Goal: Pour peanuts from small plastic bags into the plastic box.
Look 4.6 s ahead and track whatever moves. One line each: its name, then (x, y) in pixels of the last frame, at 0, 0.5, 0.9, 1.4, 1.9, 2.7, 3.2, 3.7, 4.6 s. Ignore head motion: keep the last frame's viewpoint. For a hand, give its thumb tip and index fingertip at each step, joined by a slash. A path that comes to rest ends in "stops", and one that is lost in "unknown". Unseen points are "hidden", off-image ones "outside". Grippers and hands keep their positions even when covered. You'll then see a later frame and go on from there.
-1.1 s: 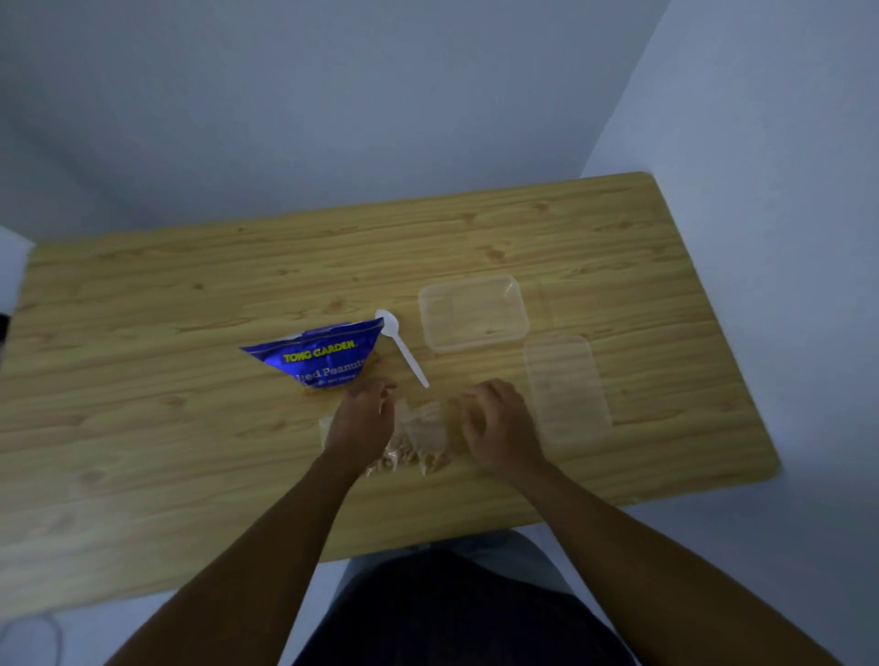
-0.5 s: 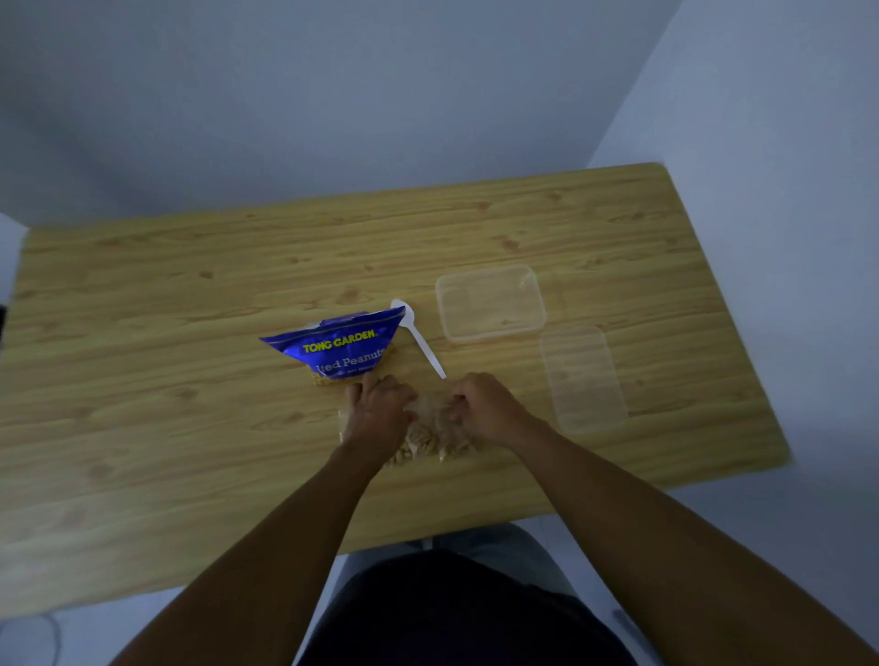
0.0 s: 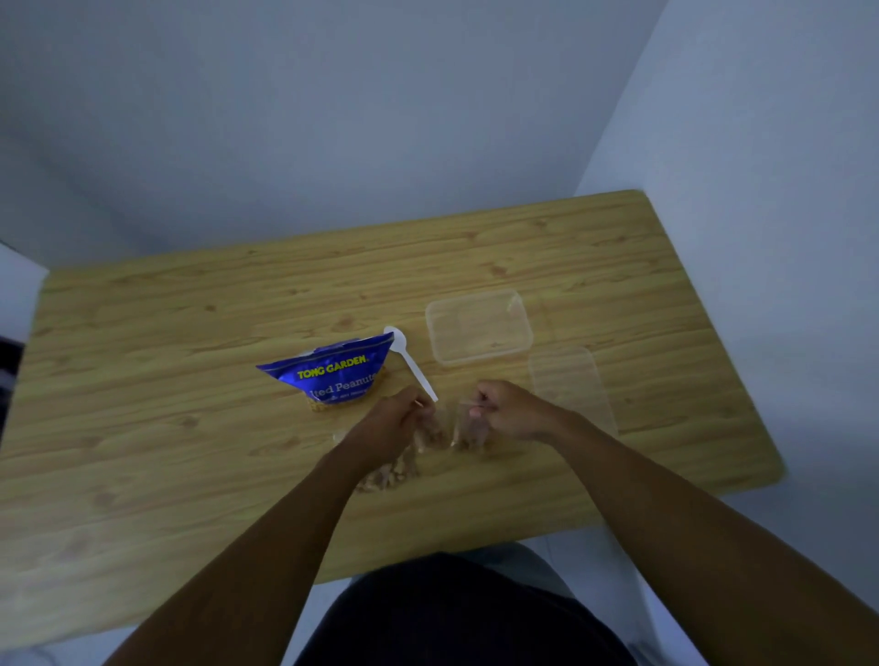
small clear bag of peanuts: (471, 428) (495, 328) (489, 338) (468, 338) (492, 333) (492, 333) (492, 333) (492, 333) hidden
small clear bag of peanuts: (430, 426) (461, 332) (461, 343) (442, 340) (459, 337) (459, 337) (459, 337) (459, 337) hidden
small clear bag of peanuts: (401, 466) (401, 466) (401, 466) (401, 466) (401, 466) (390, 458) (391, 463) (443, 434) (488, 334)
small clear bag of peanuts: (371, 475) (371, 475) (371, 475) (371, 475) (371, 475) (358, 471) (362, 470) (402, 428) (455, 334)
left hand: (419, 410)/(428, 412) (449, 307)/(461, 315) (456, 316)/(458, 314) (432, 316)/(438, 308) (411, 385)/(413, 382) (346, 445)/(358, 431) (335, 452)/(343, 436) (393, 418)/(411, 407) (441, 308)/(459, 311)
right hand: (473, 412)/(482, 411) (511, 310)/(500, 319) (497, 324)/(493, 325) (489, 327)/(475, 313) (425, 415)/(411, 413) (392, 448)/(390, 422) (397, 447)/(398, 445) (450, 442)/(442, 431) (492, 324)/(498, 322)

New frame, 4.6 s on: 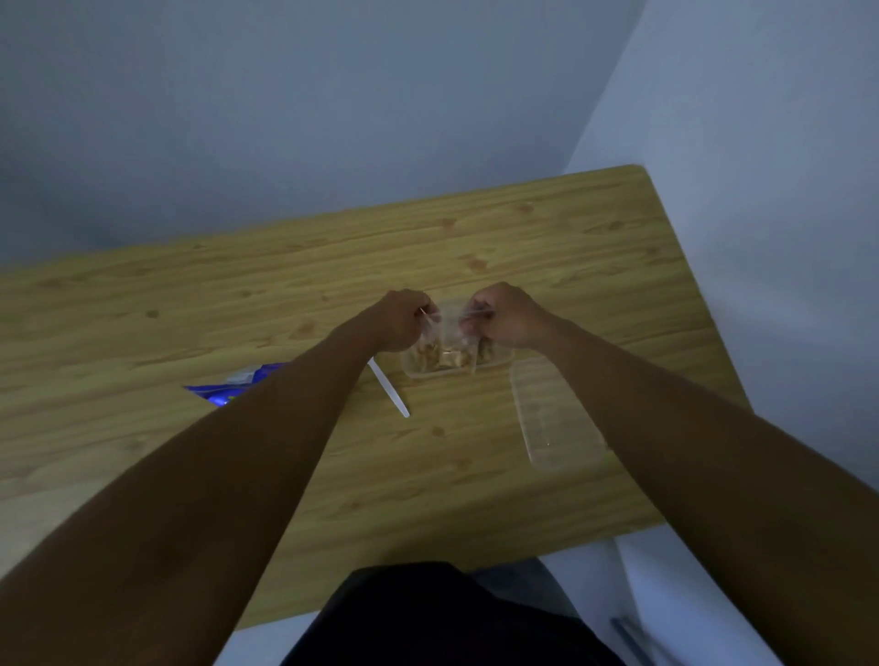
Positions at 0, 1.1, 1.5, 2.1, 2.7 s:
clear plastic box lid: (556, 412) (556, 412) (555, 410) (577, 383) (444, 335)
left hand: (410, 316)/(432, 317) (427, 354)/(437, 333) (405, 379)/(406, 341) (399, 396)/(402, 347) (389, 376)/(398, 337)
right hand: (469, 332)/(475, 330) (486, 336)/(471, 326) (513, 419)/(576, 389) (540, 394)/(595, 362) (471, 379)/(438, 285)

